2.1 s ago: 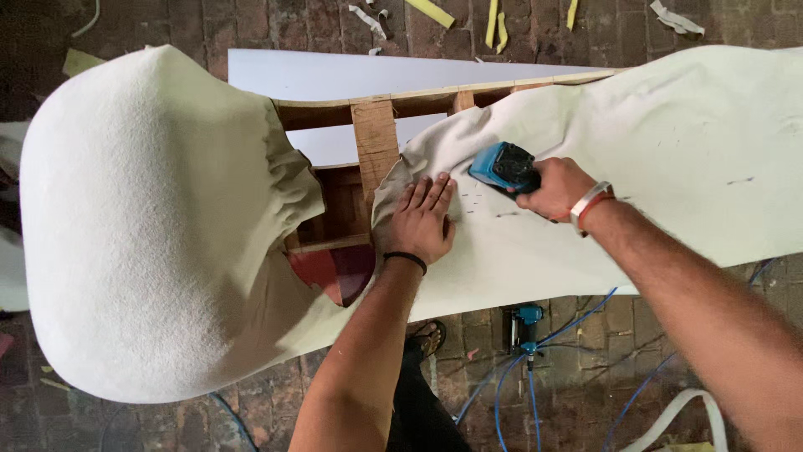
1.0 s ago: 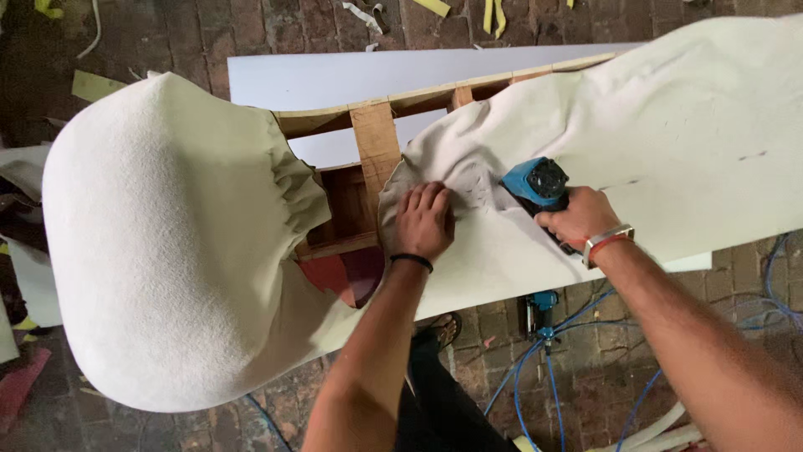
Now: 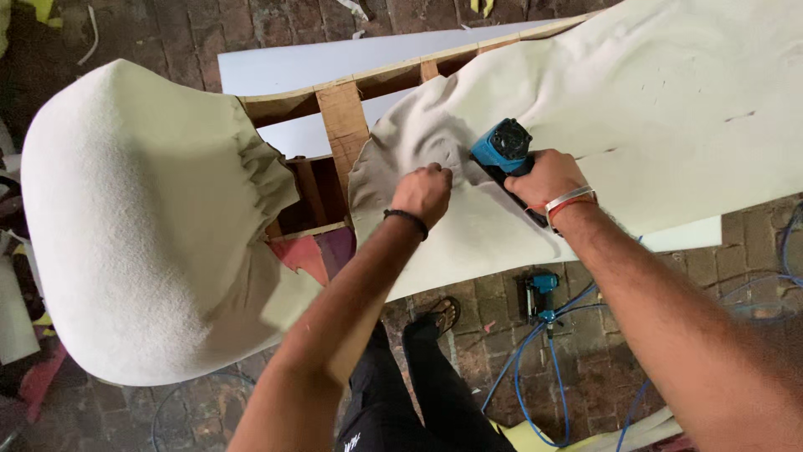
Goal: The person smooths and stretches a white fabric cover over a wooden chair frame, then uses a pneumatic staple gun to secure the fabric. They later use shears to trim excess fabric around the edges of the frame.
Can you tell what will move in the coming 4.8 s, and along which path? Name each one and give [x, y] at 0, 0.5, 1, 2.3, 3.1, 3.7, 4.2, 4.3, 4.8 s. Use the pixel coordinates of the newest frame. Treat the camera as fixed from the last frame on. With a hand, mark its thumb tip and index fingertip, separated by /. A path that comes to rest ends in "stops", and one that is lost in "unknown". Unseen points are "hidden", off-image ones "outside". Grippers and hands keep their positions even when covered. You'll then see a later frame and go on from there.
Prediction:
blue pneumatic staple gun: [506, 152] [504, 152] [502, 152] [571, 294] [704, 426] outside outside outside outside
left hand: [443, 183]/[443, 184] [446, 178]/[440, 176] [450, 173]/[437, 176] [322, 314]/[325, 323] [415, 289]/[425, 265] [391, 299]/[399, 290] [344, 354]/[368, 350] [355, 380]/[376, 377] outside
right hand: [507, 182]/[521, 172] [504, 182]/[519, 172] [503, 182]/[516, 172] [534, 296]/[543, 299] [633, 388]/[638, 367] [609, 414]/[604, 410] outside outside outside

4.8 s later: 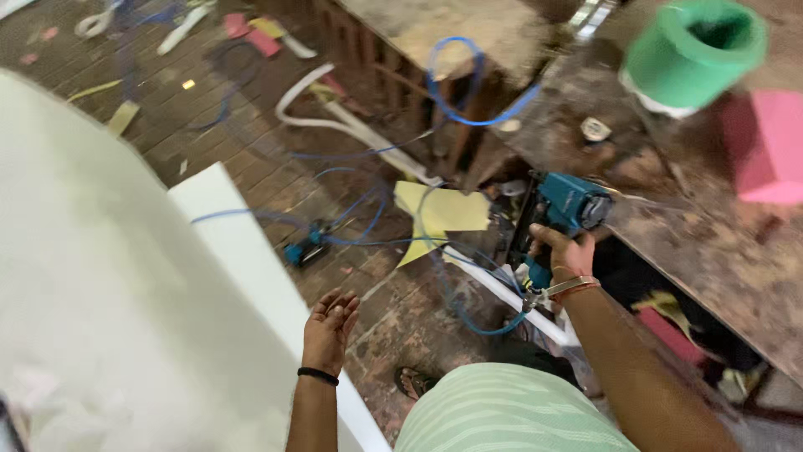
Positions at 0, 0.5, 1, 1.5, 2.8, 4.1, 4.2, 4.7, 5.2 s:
blue pneumatic staple gun: [565, 213] [750, 239] [739, 242] [742, 235] hidden hidden hidden hidden hidden
large metal shears: hidden [630, 197] [630, 197] [624, 190] outside outside outside [67, 447] [47, 403]
long strip of white fabric: hidden hidden hidden hidden [60, 451] outside outside outside outside
left hand: [338, 307]/[339, 293] [461, 251]/[462, 241] [512, 223]/[513, 222] [434, 264]/[437, 260] outside outside outside outside outside
right hand: [535, 227]/[541, 220] [712, 233]/[716, 237] [704, 257]/[722, 282] [578, 177]/[577, 191] outside outside outside outside [56, 434]/[79, 438]

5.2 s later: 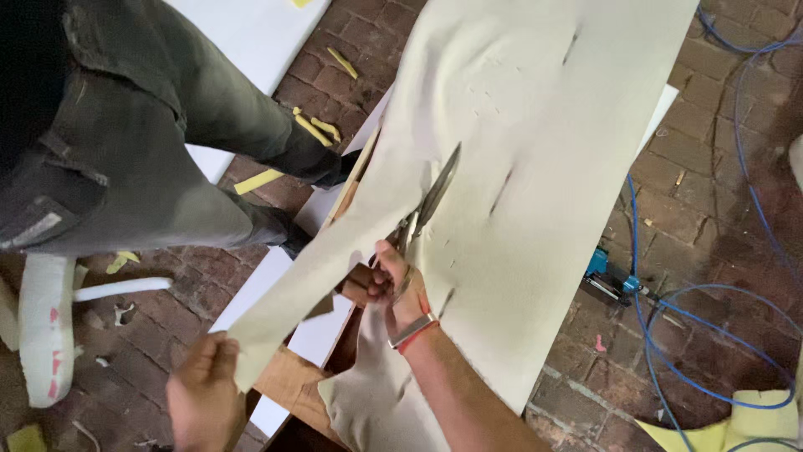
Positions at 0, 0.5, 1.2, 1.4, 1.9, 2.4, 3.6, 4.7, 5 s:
large metal shears: [415, 222] [431, 196] [450, 125] [444, 132] [467, 71] [487, 34] [487, 51] outside outside
long strip of white fabric: [339, 245] [370, 211] [415, 107] [412, 97] [412, 97] [417, 75] outside outside outside
left hand: [230, 350]/[240, 352] [313, 292]/[282, 253] [379, 152]/[381, 147] [362, 154]/[363, 151] [331, 181]/[335, 179] [387, 135]/[368, 100] [463, 3]/outside outside outside
right hand: [378, 250]/[377, 269] [401, 226]/[400, 250] [425, 158]/[407, 180] [410, 162]/[409, 185] [426, 95]/[427, 127] [466, 51]/[458, 85] [467, 70]/[452, 94] outside outside

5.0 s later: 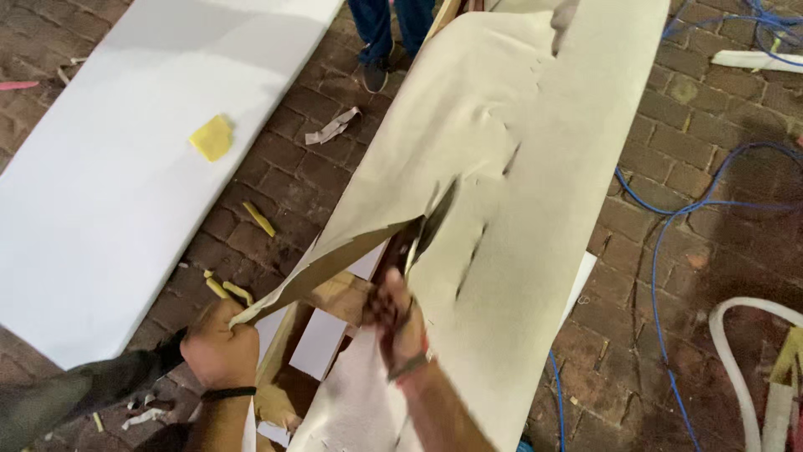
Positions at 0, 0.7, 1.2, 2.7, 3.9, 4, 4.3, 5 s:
large metal shears: [418, 241] [425, 235] [410, 241] [470, 122] [538, 43] [533, 38] [551, 13] [549, 34]
long strip of white fabric: [326, 261] [318, 254] [314, 250] [381, 185] [477, 47] [474, 54] [445, 76] [443, 36]
left hand: [237, 320]/[243, 312] [389, 244]/[401, 205] [387, 218]/[392, 211] [351, 214]/[354, 206] [438, 74]/[445, 66] [438, 87]/[444, 82] [386, 100]/[397, 94] [517, 16]/outside
right hand: [393, 275]/[379, 297] [413, 273]/[405, 291] [389, 273]/[374, 286] [452, 131]/[453, 161] [525, 58]/[506, 87] [511, 55]/[501, 84] [537, 32]/[511, 50] [557, 53]/[559, 88]

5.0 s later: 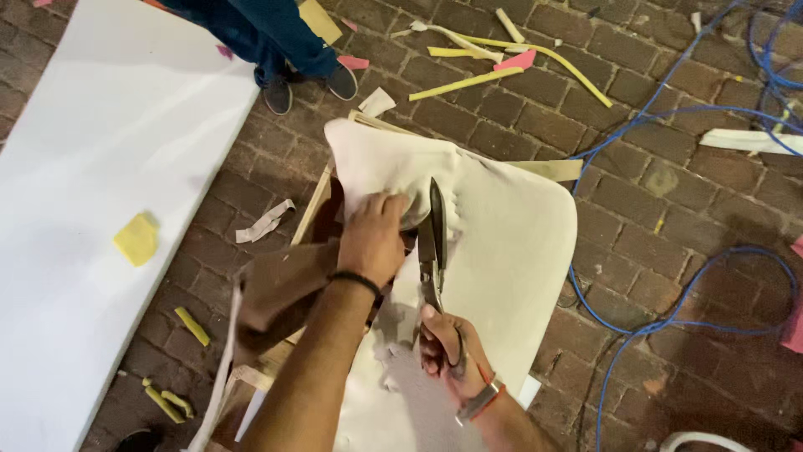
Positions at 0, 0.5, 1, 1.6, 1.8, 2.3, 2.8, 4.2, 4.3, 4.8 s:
large metal shears: [430, 261] [426, 243] [450, 315] [411, 305] [405, 317] [423, 242] [424, 239] [427, 203] [433, 187] [435, 189]
long strip of white fabric: [289, 282] [282, 282] [294, 239] [347, 217] [347, 236] [352, 250] [355, 245] [390, 174] stops
left hand: [395, 229]/[403, 194] [360, 217]/[367, 217] [409, 189]/[409, 150] [412, 191]/[400, 192] [402, 208]/[392, 209] [394, 191]/[384, 189] [381, 191]/[376, 189] [372, 179]/[376, 166] [377, 181]/[377, 169] [372, 177]/[376, 164]
right hand: [430, 306]/[437, 337] [407, 294]/[419, 322] [452, 369]/[454, 391] [413, 357]/[406, 375] [411, 370]/[398, 381] [430, 295]/[415, 307] [412, 285]/[411, 303] [428, 238]/[417, 269] [441, 212]/[418, 244] [440, 211]/[424, 240]

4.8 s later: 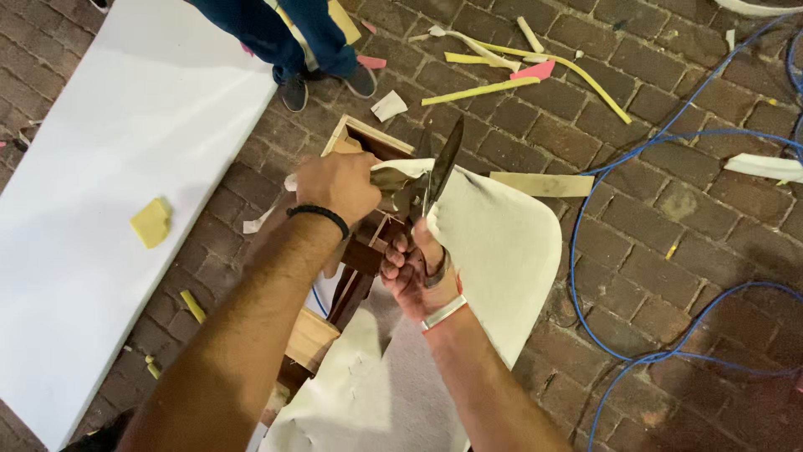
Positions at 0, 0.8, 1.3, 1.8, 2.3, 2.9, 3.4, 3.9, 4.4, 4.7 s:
large metal shears: [424, 201] [441, 377] outside outside [499, 298] [772, 238] outside outside outside outside
long strip of white fabric: [389, 182] [237, 340] [202, 436] outside outside [433, 413] [612, 178] outside outside outside
left hand: [366, 183]/[372, 170] [275, 389]/[241, 356] outside outside outside/[231, 412] [147, 408]/[137, 397] outside outside [774, 448]/[737, 372] [658, 445]/[639, 391]
right hand: [427, 223]/[410, 251] [436, 436]/outside outside outside [501, 384]/[472, 364] outside outside outside outside outside

